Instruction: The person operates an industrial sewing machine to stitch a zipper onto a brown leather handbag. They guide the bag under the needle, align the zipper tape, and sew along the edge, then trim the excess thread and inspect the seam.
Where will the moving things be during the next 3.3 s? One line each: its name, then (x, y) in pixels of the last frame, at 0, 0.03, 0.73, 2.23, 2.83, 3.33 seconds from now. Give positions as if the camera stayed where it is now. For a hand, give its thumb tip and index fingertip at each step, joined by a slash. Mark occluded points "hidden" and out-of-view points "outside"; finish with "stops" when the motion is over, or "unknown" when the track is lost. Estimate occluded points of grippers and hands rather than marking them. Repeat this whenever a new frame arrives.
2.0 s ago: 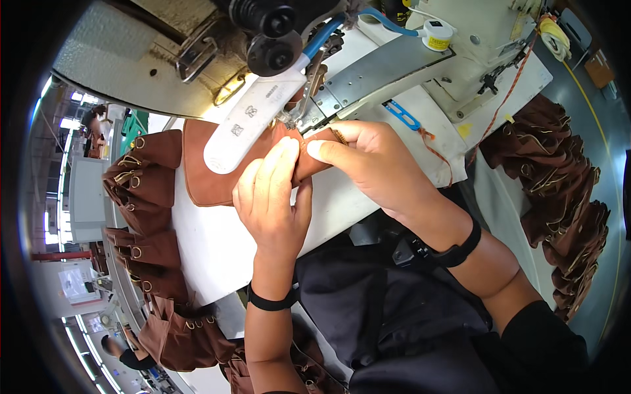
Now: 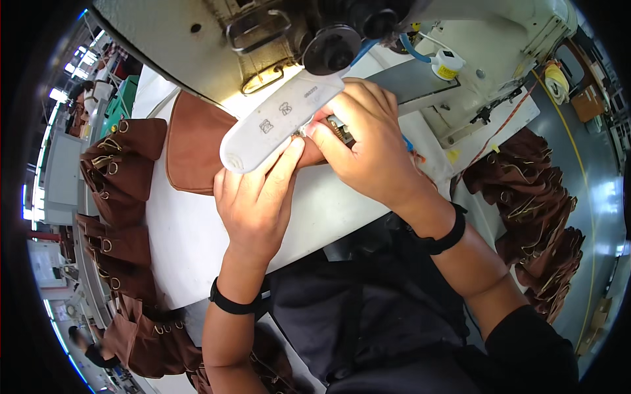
brown leather handbag: (215, 150) (214, 148) (214, 142) (211, 151) (289, 129) (282, 122)
left hand: (290, 169)/(299, 142) (290, 169)/(299, 142) (287, 164)/(293, 144) (280, 168)/(283, 145) (314, 151)/(271, 110) (281, 158)/(287, 135)
right hand: (319, 128)/(322, 121) (317, 128)/(322, 121) (317, 125)/(322, 122) (316, 125)/(323, 103) (336, 112)/(337, 99) (318, 115)/(326, 108)

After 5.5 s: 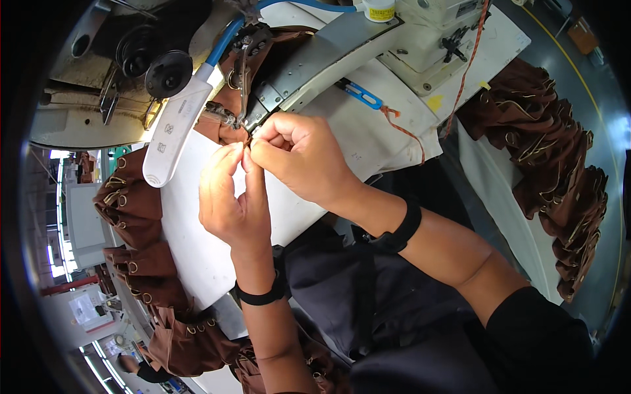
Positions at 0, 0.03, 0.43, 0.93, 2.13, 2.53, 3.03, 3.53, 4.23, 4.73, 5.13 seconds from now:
brown leather handbag: (227, 103) (227, 104) (227, 101) (227, 101) (234, 110) (236, 110) (242, 122) (248, 124) (254, 105) (236, 116) (232, 114)
right hand: (256, 148)/(263, 156) (254, 148)/(262, 155) (257, 147)/(261, 155) (253, 142)/(259, 151) (255, 137)/(256, 154) (258, 139)/(261, 152) (262, 140)/(263, 151) (255, 132)/(257, 147) stops

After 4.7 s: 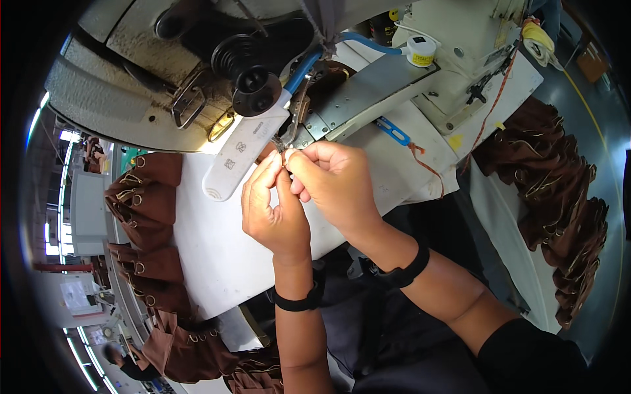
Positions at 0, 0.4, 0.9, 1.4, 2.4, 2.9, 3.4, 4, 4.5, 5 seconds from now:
brown leather handbag: (278, 136) (275, 134) (269, 140) (269, 142) (284, 133) (268, 142) (268, 140) (251, 139) (262, 143) (258, 163)
left hand: (283, 168)/(279, 158) (283, 167)/(279, 155) (282, 165)/(279, 154) (280, 162)/(277, 151) (280, 161)/(277, 149) (279, 161)/(276, 149) (280, 162)/(277, 151) (273, 161)/(270, 149) (255, 158)/(260, 122) (249, 187)/(267, 151)
right hand: (293, 153)/(292, 171) (298, 153)/(294, 167) (292, 132)/(285, 137) (293, 134)/(287, 137) (357, 180)/(351, 174) (355, 182)/(349, 176) (355, 184)/(349, 178) (349, 185)/(342, 171) (278, 186)/(287, 150) (304, 163)/(309, 152)

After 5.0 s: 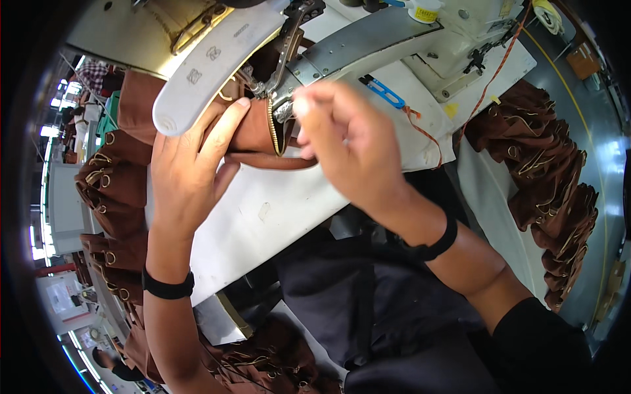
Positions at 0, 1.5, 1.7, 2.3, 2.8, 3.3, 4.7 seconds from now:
brown leather handbag: (232, 123) (229, 192) (282, 244) (288, 232) (281, 228) (284, 228) (272, 219)
left hand: (220, 154)/(242, 106) (119, 169)/(115, 150) (157, 164)/(165, 146) (247, 115)/(254, 114) (247, 116)/(253, 111) (247, 113)/(252, 104) (248, 98)/(257, 89)
right hand: (286, 116)/(292, 108) (288, 102)/(271, 140) (302, 112)/(272, 144) (293, 143)/(285, 143) (289, 148)/(288, 163) (287, 145)/(286, 160) (304, 149)/(302, 155)

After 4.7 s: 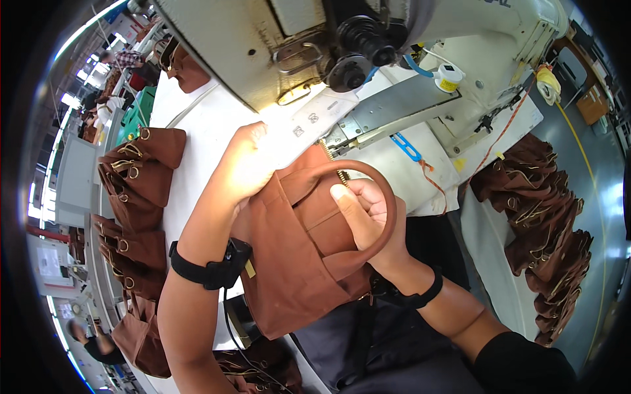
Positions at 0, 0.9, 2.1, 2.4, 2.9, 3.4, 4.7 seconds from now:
brown leather handbag: (301, 241) (296, 231) (307, 244) (305, 240) (325, 258) (315, 235) (300, 203)
left hand: (294, 135)/(301, 128) (276, 136)/(276, 123) (347, 274)/(355, 279) (346, 273)/(356, 277) (359, 238)/(368, 215) (365, 287)/(324, 230) (362, 250)/(308, 194)
right hand: (338, 188)/(333, 192) (364, 207)/(359, 216) (364, 266)/(362, 274) (359, 263)/(363, 276) (365, 260)/(375, 276) (366, 262)/(373, 281) (352, 231)/(367, 253)

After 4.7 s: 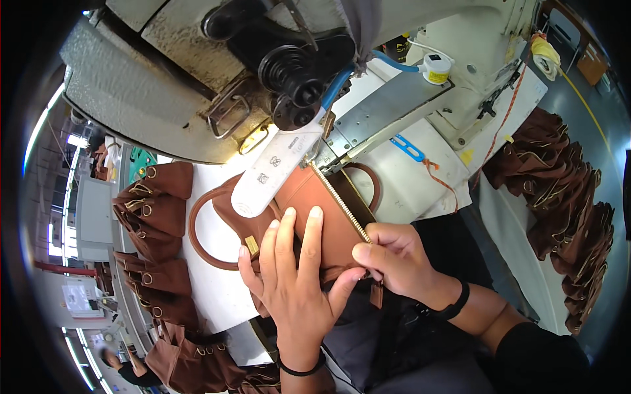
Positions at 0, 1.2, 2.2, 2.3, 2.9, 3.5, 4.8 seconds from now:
brown leather handbag: (301, 227) (272, 207) (260, 209) (258, 209) (255, 215) (245, 207) (244, 193)
left hand: (366, 266)/(308, 216) (327, 211)/(288, 172) (312, 198)/(305, 187) (311, 197)/(305, 188) (312, 199)/(309, 192) (300, 184)/(300, 174) (297, 177)/(293, 165)
right hand: (355, 249)/(374, 267) (323, 188)/(336, 211) (329, 180)/(328, 197) (325, 184)/(326, 200) (321, 186)/(322, 198) (319, 172)/(314, 185) (541, 97)/(527, 80)

